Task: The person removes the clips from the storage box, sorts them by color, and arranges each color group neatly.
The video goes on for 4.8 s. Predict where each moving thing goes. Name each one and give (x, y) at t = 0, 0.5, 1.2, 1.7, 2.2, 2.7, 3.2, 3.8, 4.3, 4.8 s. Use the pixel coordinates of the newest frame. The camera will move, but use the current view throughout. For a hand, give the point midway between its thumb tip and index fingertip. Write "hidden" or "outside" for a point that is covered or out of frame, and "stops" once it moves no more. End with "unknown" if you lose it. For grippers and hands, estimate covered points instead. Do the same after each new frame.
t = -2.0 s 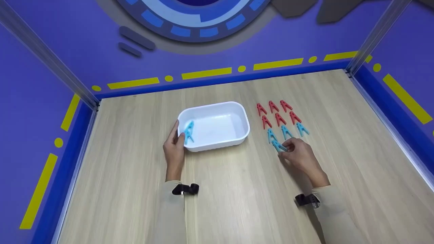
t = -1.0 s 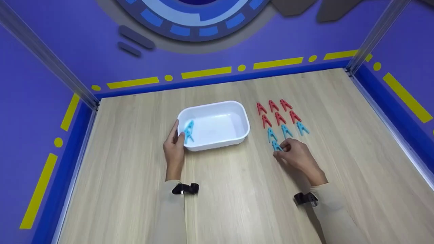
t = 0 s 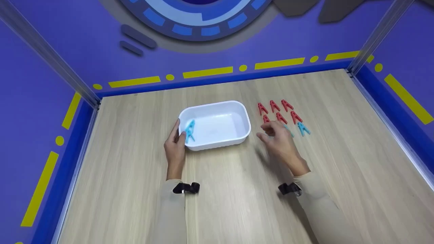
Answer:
blue plastic clip: (190, 135) (190, 135) (190, 135) (190, 135) (190, 135) (190, 134) (194, 136) (196, 135) (204, 126) (221, 126)
right hand: (262, 134) (234, 130) (211, 132) (203, 139) (198, 141) (198, 140) (202, 136) (203, 137) (211, 131) (227, 131)

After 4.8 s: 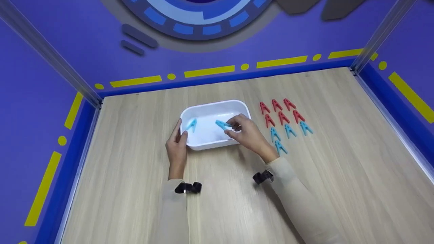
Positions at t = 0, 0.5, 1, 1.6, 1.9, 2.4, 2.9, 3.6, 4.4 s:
blue plastic clip: (222, 125) (244, 122) (263, 125) (283, 130) (290, 132) (296, 139) (298, 143) (297, 143) hidden
right hand: (229, 131) (249, 128) (268, 132) (286, 136) (293, 139) (300, 146) (302, 150) (300, 149) (294, 139)

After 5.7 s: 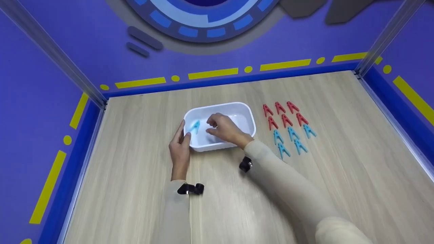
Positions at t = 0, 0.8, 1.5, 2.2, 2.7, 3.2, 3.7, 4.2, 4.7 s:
blue plastic clip: (195, 126) (196, 125) (201, 127) (212, 121) (235, 119) (267, 121) (298, 127) (313, 136) (317, 142)
right hand: (210, 130) (202, 132) (206, 132) (218, 125) (240, 125) (273, 129) (302, 134) (318, 143) (322, 148)

